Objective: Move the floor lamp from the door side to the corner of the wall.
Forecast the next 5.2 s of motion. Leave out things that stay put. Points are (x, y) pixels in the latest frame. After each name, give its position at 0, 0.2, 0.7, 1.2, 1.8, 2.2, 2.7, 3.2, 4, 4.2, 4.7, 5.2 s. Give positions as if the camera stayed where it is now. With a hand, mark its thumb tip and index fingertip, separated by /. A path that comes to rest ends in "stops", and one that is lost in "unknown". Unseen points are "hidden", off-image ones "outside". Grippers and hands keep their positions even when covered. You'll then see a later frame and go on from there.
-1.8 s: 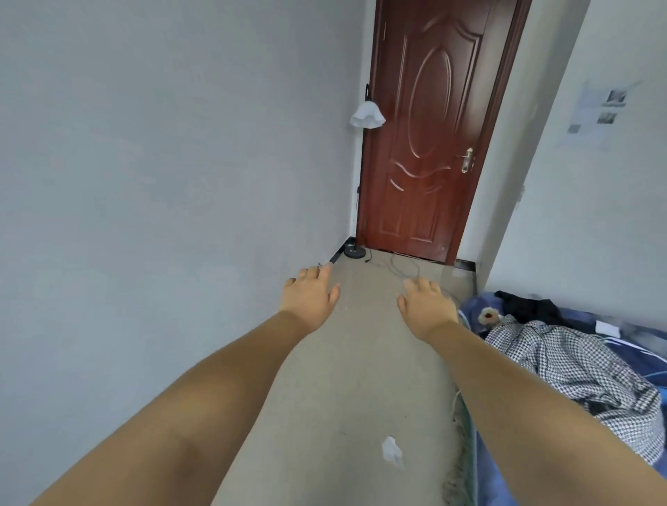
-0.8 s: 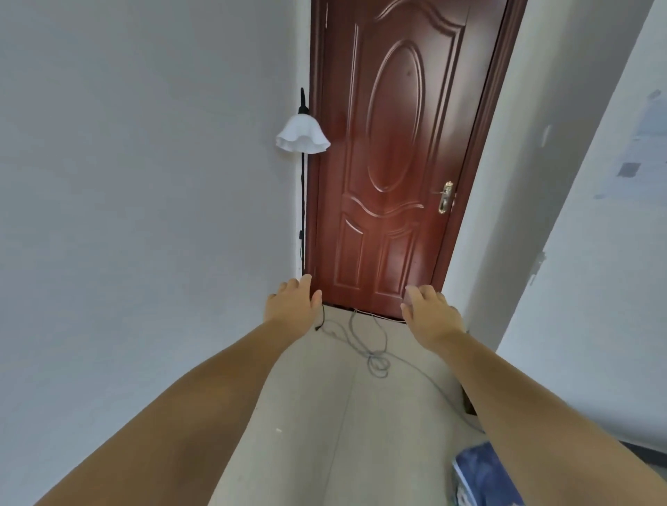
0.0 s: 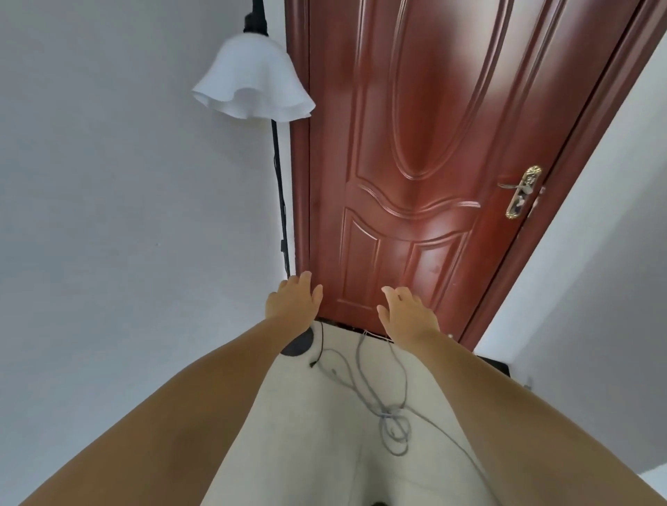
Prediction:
black floor lamp with white shade: (281, 209) (281, 209) (281, 209) (290, 234) (289, 232) (272, 233) (223, 212) (87, 499) hidden hidden hidden hidden
black power cord with inline switch: (322, 334) (322, 334) (322, 334) (322, 334) (280, 319) (279, 323) (229, 323) (115, 485) hidden hidden hidden hidden
left hand: (318, 283)/(307, 273) (321, 269)/(312, 264) (303, 259)/(295, 263) (291, 241)/(292, 244) (288, 243)/(290, 243) (280, 231)/(283, 232) (236, 212)/(241, 212) (127, 438)/(149, 439) unknown
right hand: (382, 303)/(385, 287) (373, 278)/(374, 269) (328, 263)/(329, 261) (304, 280)/(302, 273) (293, 301)/(291, 298) (286, 296)/(283, 297) (265, 292)/(265, 300) (228, 464)/(222, 478) unknown

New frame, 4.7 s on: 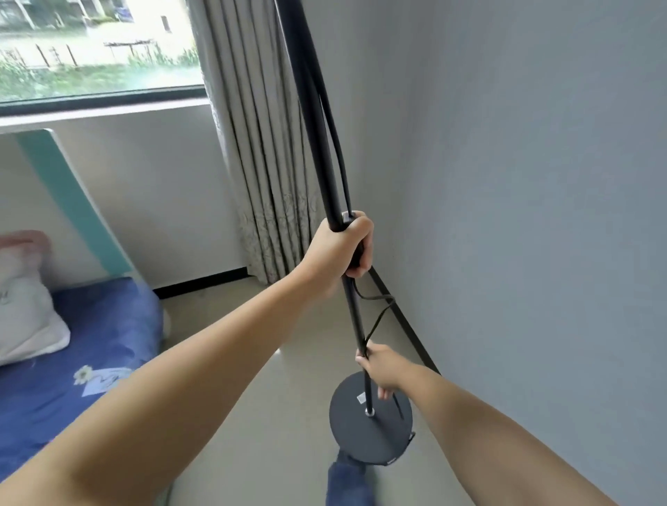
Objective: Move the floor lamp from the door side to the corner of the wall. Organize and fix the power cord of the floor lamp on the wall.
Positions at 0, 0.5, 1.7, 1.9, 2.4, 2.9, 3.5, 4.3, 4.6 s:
black floor lamp with white shade: (337, 222) (311, 144) (350, 174) (353, 174) (352, 180) stops
black power cord with inline switch: (392, 302) (353, 222) (369, 216) (373, 209) (365, 219) (386, 231) (403, 218) (411, 238) (414, 232)
left hand: (364, 241)/(362, 246) (323, 146)/(320, 146) (355, 177)/(351, 179) (359, 180)/(354, 182) (359, 194)/(359, 190) (374, 211)/(374, 214) (383, 208)/(380, 211) (391, 228)/(386, 236) (401, 226)/(397, 234)
right hand: (359, 355)/(362, 360) (327, 239)/(327, 246) (345, 227)/(345, 230) (348, 226)/(349, 228) (352, 227)/(354, 228) (374, 226)/(369, 228) (389, 211)/(387, 217) (395, 246)/(391, 248) (407, 234)/(406, 239)

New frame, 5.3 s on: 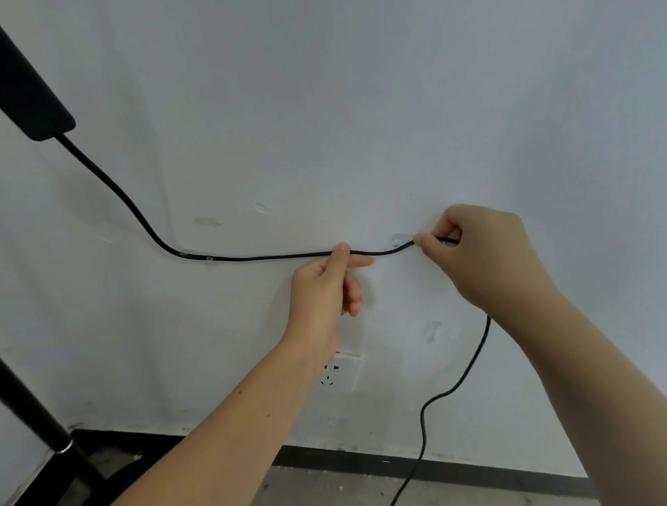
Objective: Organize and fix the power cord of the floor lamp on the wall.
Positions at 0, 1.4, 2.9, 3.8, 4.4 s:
black power cord with inline switch: (313, 255) (353, 237) (357, 220) stops
left hand: (344, 244)/(373, 262) (435, 309)/(430, 323) (314, 435)/(314, 461) (313, 426)/(310, 424) (311, 426)/(309, 422)
right hand: (420, 230)/(440, 246) (449, 342)/(447, 381) (365, 415)/(364, 422) (406, 427)/(400, 442) (396, 429)/(394, 441)

